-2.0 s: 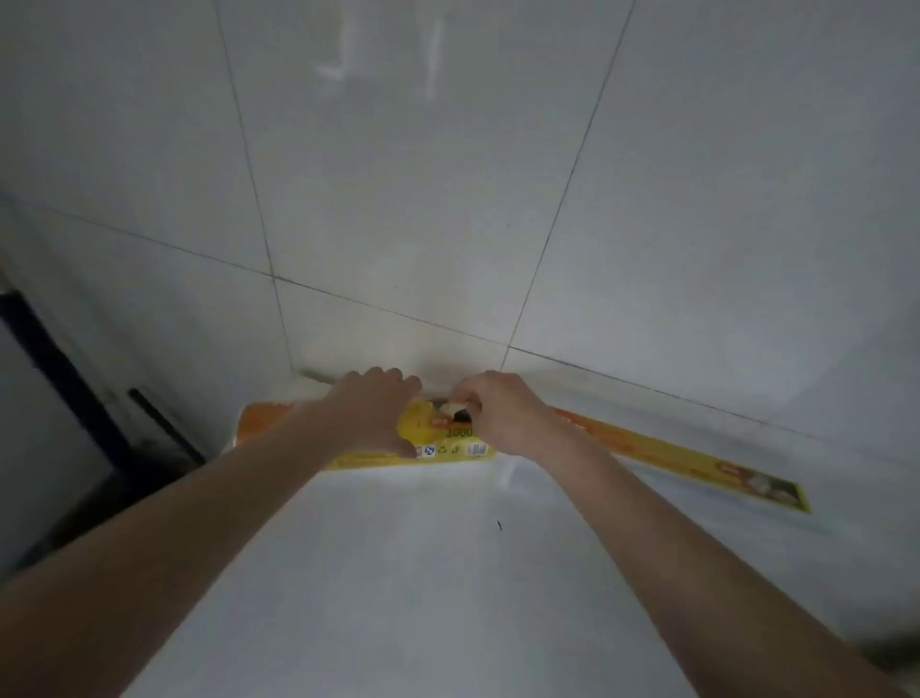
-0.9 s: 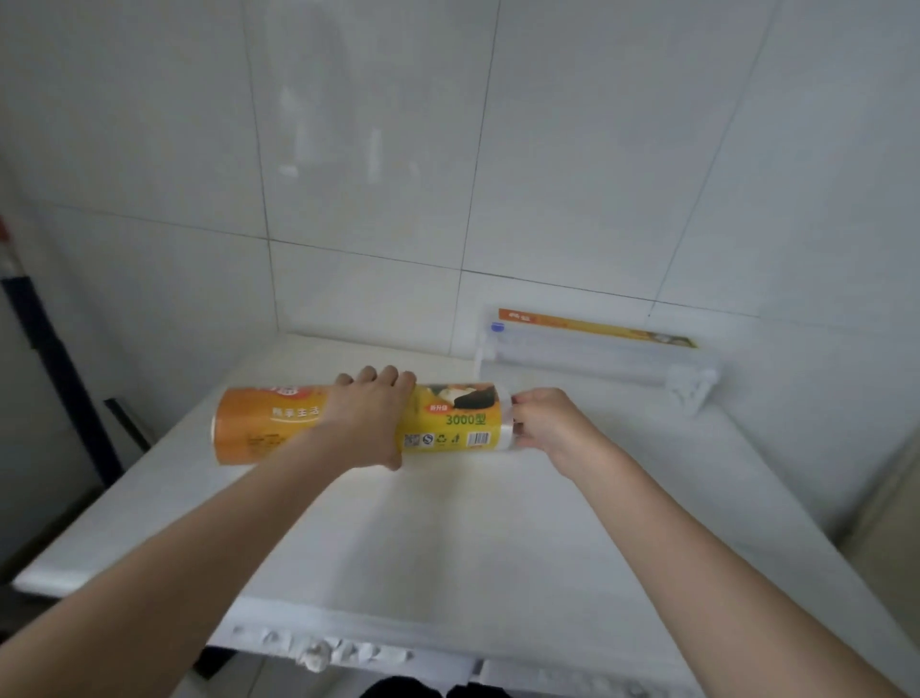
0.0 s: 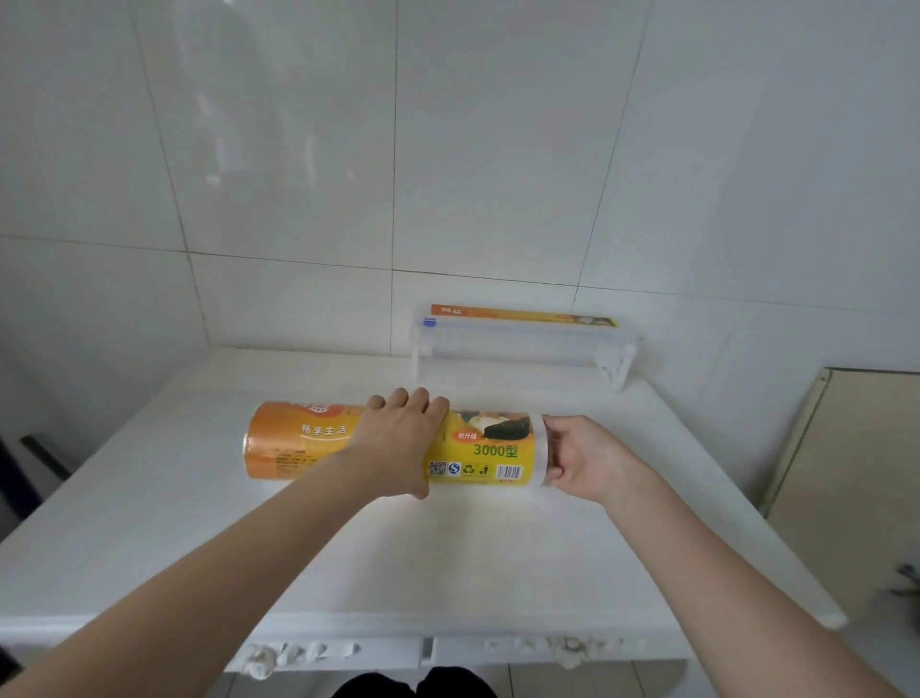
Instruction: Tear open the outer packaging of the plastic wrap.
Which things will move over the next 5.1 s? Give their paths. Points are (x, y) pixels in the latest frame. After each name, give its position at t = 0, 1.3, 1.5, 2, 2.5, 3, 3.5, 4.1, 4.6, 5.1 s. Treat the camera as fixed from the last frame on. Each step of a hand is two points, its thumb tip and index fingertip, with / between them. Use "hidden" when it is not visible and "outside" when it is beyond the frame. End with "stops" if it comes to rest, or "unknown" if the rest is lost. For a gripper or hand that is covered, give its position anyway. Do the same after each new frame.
right hand: (532, 426)/(511, 428) (555, 423)/(557, 422) (557, 416)/(560, 417) (547, 436)/(541, 432) (562, 436)/(563, 431) (560, 456)/(555, 443) (544, 452)/(536, 452) (590, 445)/(616, 450) (589, 434)/(614, 438) (587, 415)/(566, 441)

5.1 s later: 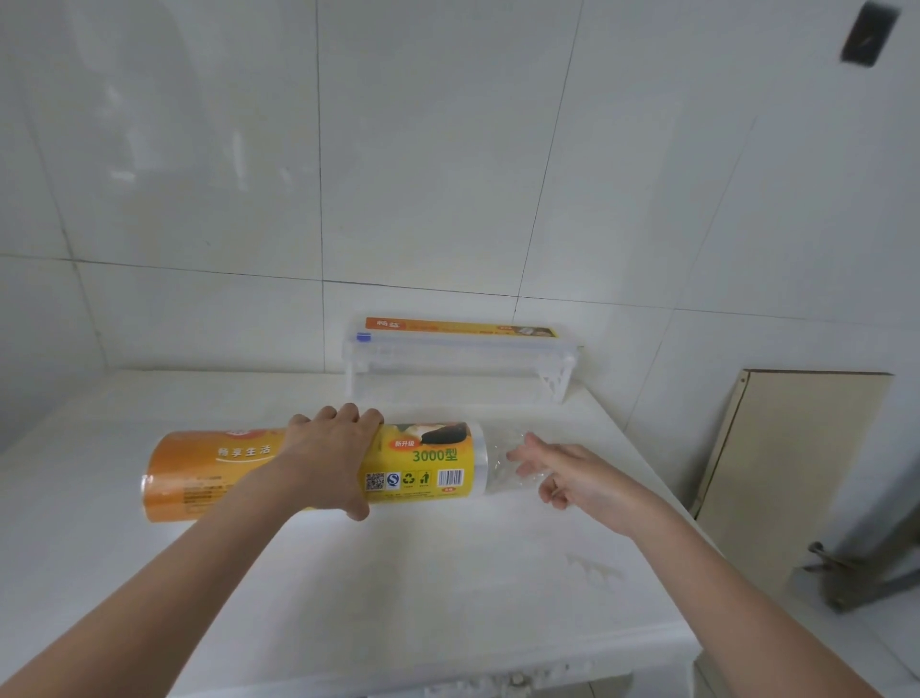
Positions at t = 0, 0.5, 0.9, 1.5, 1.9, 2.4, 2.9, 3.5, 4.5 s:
roll of plastic wrap: (315, 468) (317, 467) (317, 468) (320, 468) (327, 470) (336, 472) (376, 470) (387, 469) (387, 464)
orange-yellow paper label with clear outer film: (310, 468) (313, 467) (313, 468) (316, 468) (319, 471) (331, 473) (371, 471) (382, 470) (382, 465)
left hand: (374, 504)/(382, 418) (374, 505)/(382, 418) (373, 504)/(383, 416) (377, 508)/(374, 415) (302, 503)/(288, 412) (210, 487)/(160, 455) (249, 496)/(251, 488) (224, 493)/(233, 481) (173, 457)/(165, 450)
right hand: (528, 431)/(508, 458) (510, 446)/(498, 416) (537, 430)/(527, 391) (423, 447)/(412, 396) (322, 503)/(320, 435) (237, 542)/(236, 437) (281, 530)/(270, 436) (290, 526)/(280, 435) (289, 518)/(279, 434)

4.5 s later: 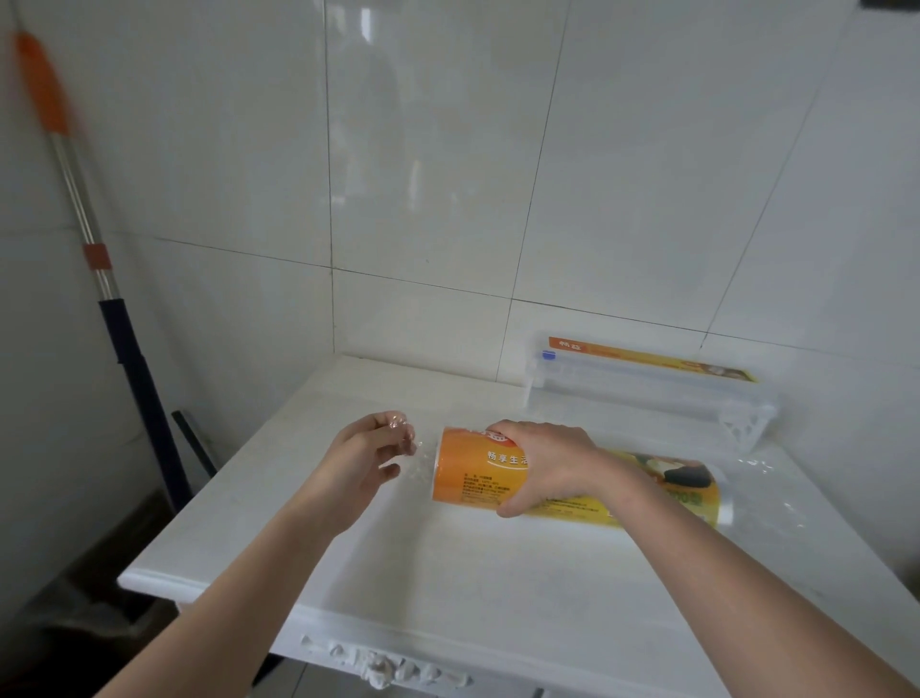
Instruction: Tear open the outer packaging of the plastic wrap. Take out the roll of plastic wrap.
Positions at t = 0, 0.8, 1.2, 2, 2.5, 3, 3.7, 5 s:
roll of plastic wrap: (579, 481) (581, 483) (584, 484) (590, 486) (591, 485) (590, 484) (591, 491) (599, 568)
orange-yellow paper label with clear outer film: (575, 481) (573, 488) (575, 490) (585, 485) (588, 481) (588, 477) (590, 491) (664, 697)
left hand: (413, 436)/(410, 429) (404, 488)/(425, 473) (364, 473)/(419, 455) (406, 463)/(426, 465) (430, 440)/(430, 437) (383, 454)/(426, 444) (367, 465)/(399, 460) (574, 576)/(547, 515)
right hand: (491, 509)/(481, 433) (493, 514)/(483, 433) (494, 516)/(486, 430) (503, 519)/(492, 435) (504, 516)/(491, 434) (504, 514)/(491, 433) (511, 535)/(491, 432) (632, 638)/(598, 550)

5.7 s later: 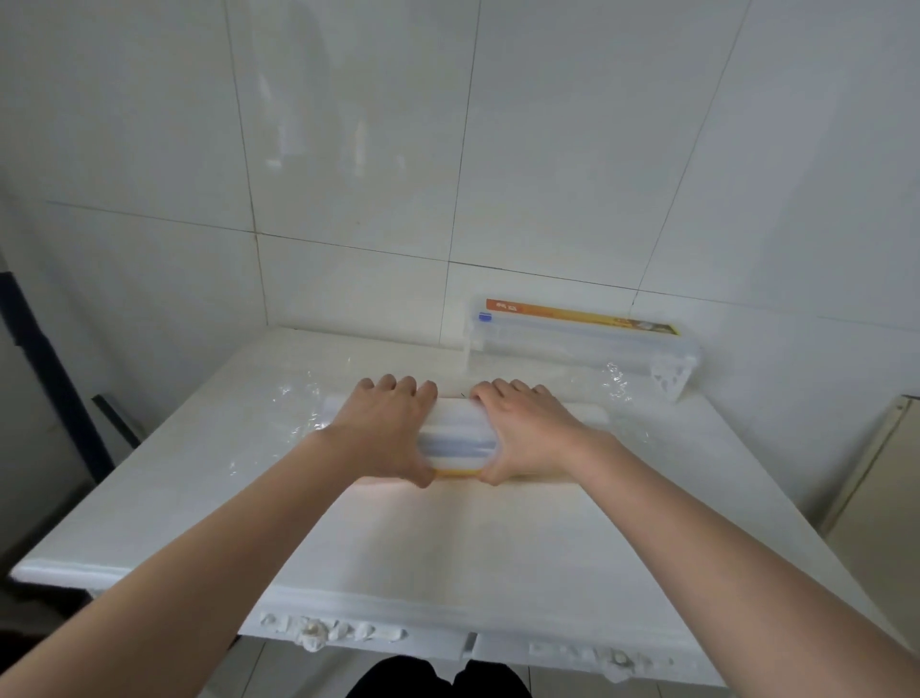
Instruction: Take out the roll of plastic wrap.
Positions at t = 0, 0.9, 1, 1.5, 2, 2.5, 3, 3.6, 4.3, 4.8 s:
roll of plastic wrap: (464, 438) (390, 404) (390, 411) (393, 443) (388, 466) (477, 413) (567, 402) (554, 389) (559, 370) (570, 361)
orange-yellow paper label with clear outer film: (457, 471) (356, 349) (357, 357) (356, 383) (356, 383) (356, 383) (391, 411) (313, 387) (340, 371) (327, 387)
left hand: (431, 470)/(427, 399) (384, 436)/(354, 372) (386, 408)/(355, 371) (347, 479)/(348, 396) (349, 489)/(340, 419) (373, 422)/(324, 325) (455, 477)/(420, 415) (365, 439)/(354, 407) (344, 407)/(360, 407) (410, 438)/(392, 412)
right hand: (482, 475)/(476, 408) (387, 425)/(403, 381) (401, 391)/(406, 378) (423, 456)/(403, 388) (416, 511)/(402, 441) (480, 459)/(480, 384) (561, 439)/(575, 367) (542, 421)/(565, 351) (539, 396)/(569, 351) (557, 393)/(578, 339)

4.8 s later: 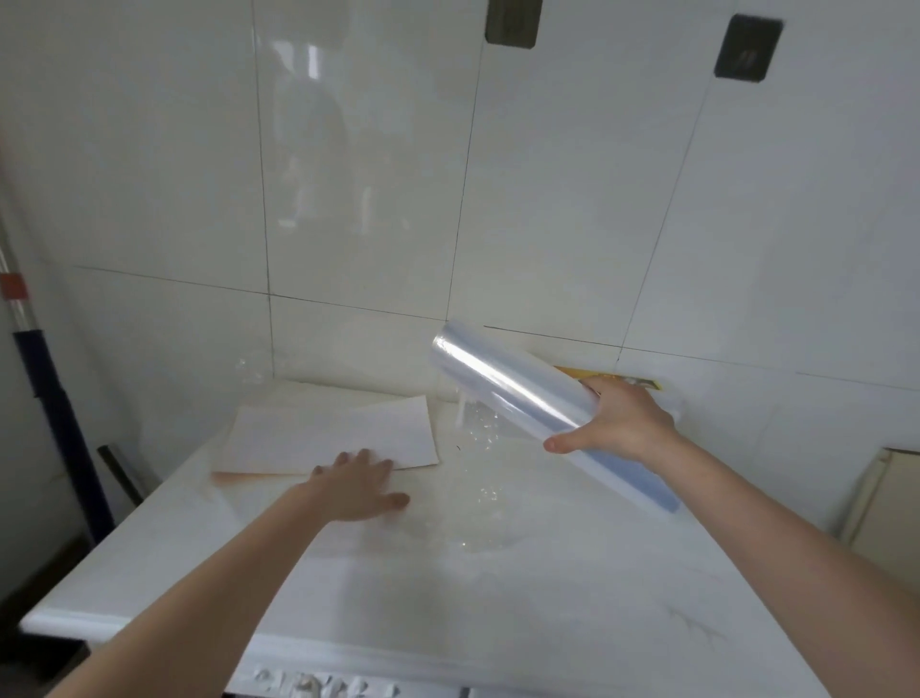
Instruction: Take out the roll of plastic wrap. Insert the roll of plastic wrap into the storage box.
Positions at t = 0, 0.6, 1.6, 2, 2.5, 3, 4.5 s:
roll of plastic wrap: (555, 416) (576, 466) (601, 500) (584, 495) (589, 498) stops
orange-yellow paper label with clear outer film: (328, 439) (293, 446) stops
clear plastic storage box with lid: (582, 396) (582, 396) (582, 396) (582, 396) (582, 396) (567, 407) (565, 408)
left hand: (405, 490)/(389, 464) (377, 472)/(381, 456) (453, 431)/(451, 452) (476, 408)/(479, 408) (505, 404)/(489, 414) (514, 388)/(506, 400) (501, 374)/(499, 389)
right hand: (542, 446)/(562, 396) (567, 506)/(587, 454) (612, 546)/(623, 471) (620, 549)/(608, 467) (607, 507)/(600, 467) (603, 449)/(626, 477) (648, 406)/(644, 423)

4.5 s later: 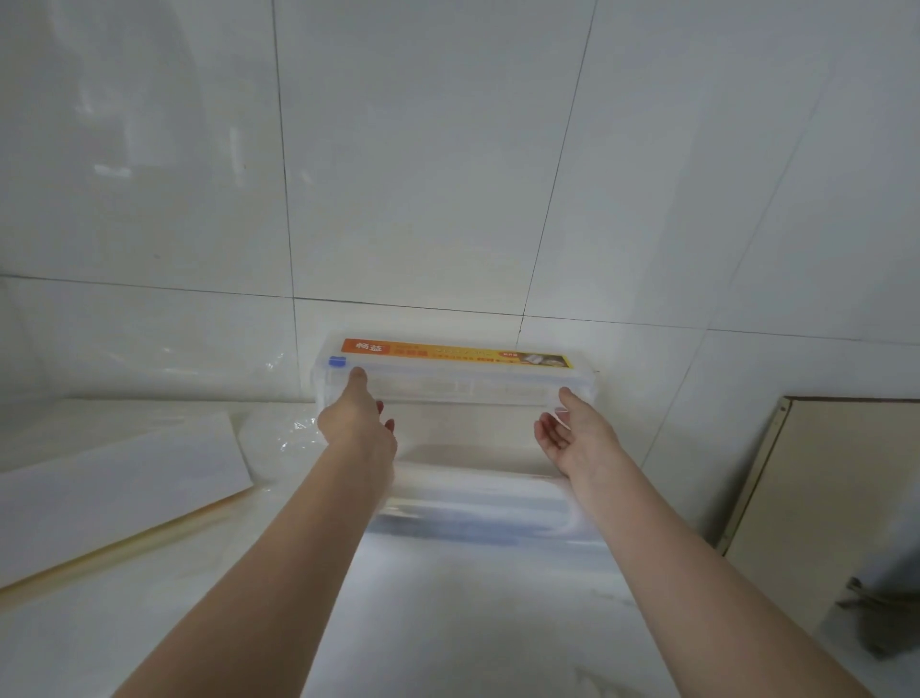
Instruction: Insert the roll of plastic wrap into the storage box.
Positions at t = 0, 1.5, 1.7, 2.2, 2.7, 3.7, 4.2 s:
roll of plastic wrap: (486, 507) (486, 507) (486, 507) (486, 507) (486, 507) (490, 546) (491, 549)
clear plastic storage box with lid: (454, 403) (483, 422) (483, 426) (492, 431) (495, 471) (493, 480) (493, 469)
left hand: (365, 368)/(367, 387) (477, 411)/(450, 456) (478, 415)/(448, 457) (468, 391)/(450, 436) (494, 475)/(467, 511) (352, 416)/(329, 399) (319, 438)/(313, 438)
right hand: (554, 388)/(551, 409) (576, 338)/(575, 332) (571, 356)/(571, 351) (532, 426)/(529, 435) (543, 586)/(524, 507) (530, 628)/(510, 516) (440, 680)/(425, 516)

